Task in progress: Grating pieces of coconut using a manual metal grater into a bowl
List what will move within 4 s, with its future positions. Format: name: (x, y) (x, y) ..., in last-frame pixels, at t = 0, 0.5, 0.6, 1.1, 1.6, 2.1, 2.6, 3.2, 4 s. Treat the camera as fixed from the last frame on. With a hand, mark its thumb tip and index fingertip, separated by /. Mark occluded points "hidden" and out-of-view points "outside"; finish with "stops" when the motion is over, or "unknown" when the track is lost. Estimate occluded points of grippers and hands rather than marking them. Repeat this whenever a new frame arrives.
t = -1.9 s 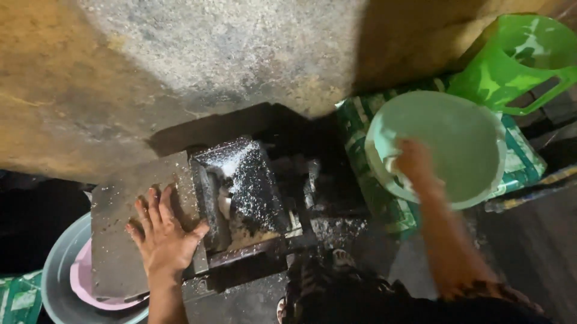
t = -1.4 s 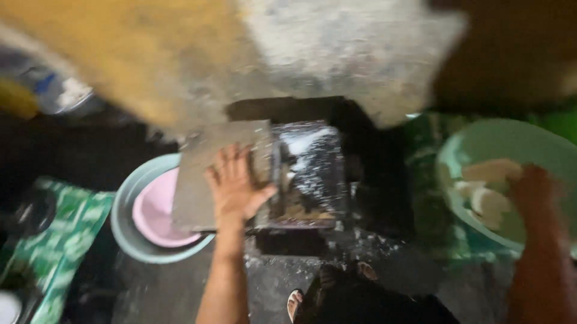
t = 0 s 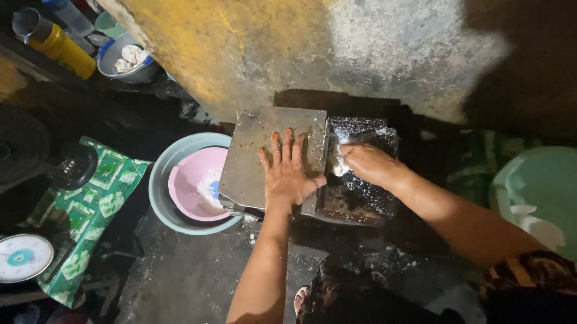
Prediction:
white coconut piece: (340, 163) (362, 155) (348, 160) (341, 162) (344, 175) (347, 187) (339, 180) hidden hidden
large rounded coconut piece: (544, 231) (544, 231) (544, 231) (544, 231) (544, 231) (544, 231) (544, 231) (544, 231) (544, 218)
right hand: (353, 167)/(353, 169) (379, 165)/(374, 159) (365, 168)/(360, 160) (347, 173)/(344, 171) (339, 202)/(340, 201) (350, 194)/(354, 189) (349, 183)/(349, 178) (328, 175)/(327, 175) (538, 218)/(551, 225)

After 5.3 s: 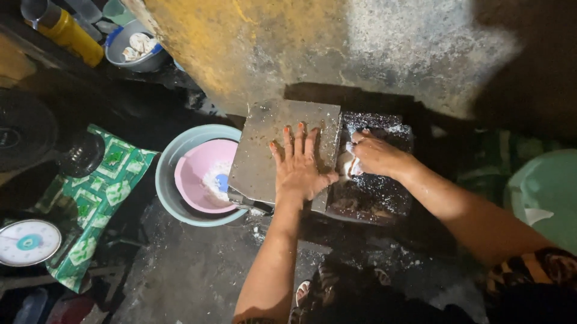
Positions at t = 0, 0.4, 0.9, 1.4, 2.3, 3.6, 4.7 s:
large rounded coconut piece: (354, 165) (352, 167) (351, 177) (360, 184) (351, 182) hidden hidden
small coconut piece: hidden hidden hidden hidden hidden (560, 244) (388, 166)
right hand: (360, 166)/(357, 156) (353, 172)/(351, 146) (355, 193)/(354, 165) (362, 200)/(369, 183) (348, 191)/(357, 186) (336, 168)/(339, 169) (400, 171)/(397, 159)

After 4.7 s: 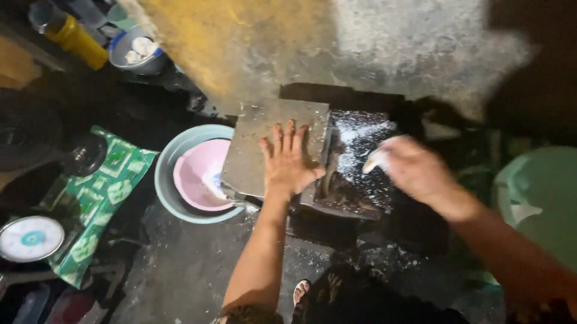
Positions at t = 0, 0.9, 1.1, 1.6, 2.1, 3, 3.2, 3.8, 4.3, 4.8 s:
pointed white coconut piece: (525, 212) (525, 212) (525, 212) (497, 218) (457, 147) (340, 156) (342, 152) (349, 156) (344, 160) (342, 146)
left hand: (326, 172)/(302, 126) (327, 172)/(305, 128) (322, 173)/(302, 129) (315, 178)/(295, 132) (328, 172)/(301, 126) stops
right hand: (390, 166)/(387, 155) (328, 171)/(332, 167) (319, 166)/(319, 163) (503, 224)/(508, 204) (459, 153)/(458, 148) (349, 167)/(349, 164) (349, 162)/(350, 159) (362, 164)/(356, 161) (357, 169)/(356, 166) (355, 162)/(355, 159)

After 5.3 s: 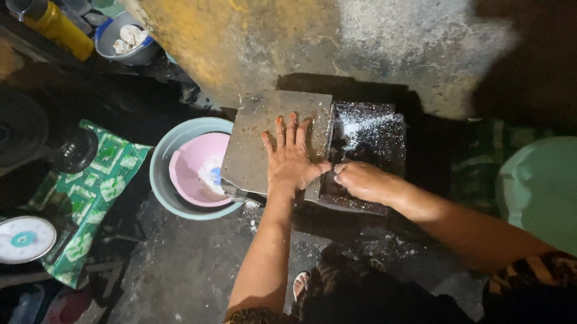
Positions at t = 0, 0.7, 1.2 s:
pointed white coconut piece: (338, 174) (341, 159) (343, 162)
right hand: (341, 190)/(345, 189) (351, 162)/(354, 160) (344, 168)/(346, 161)

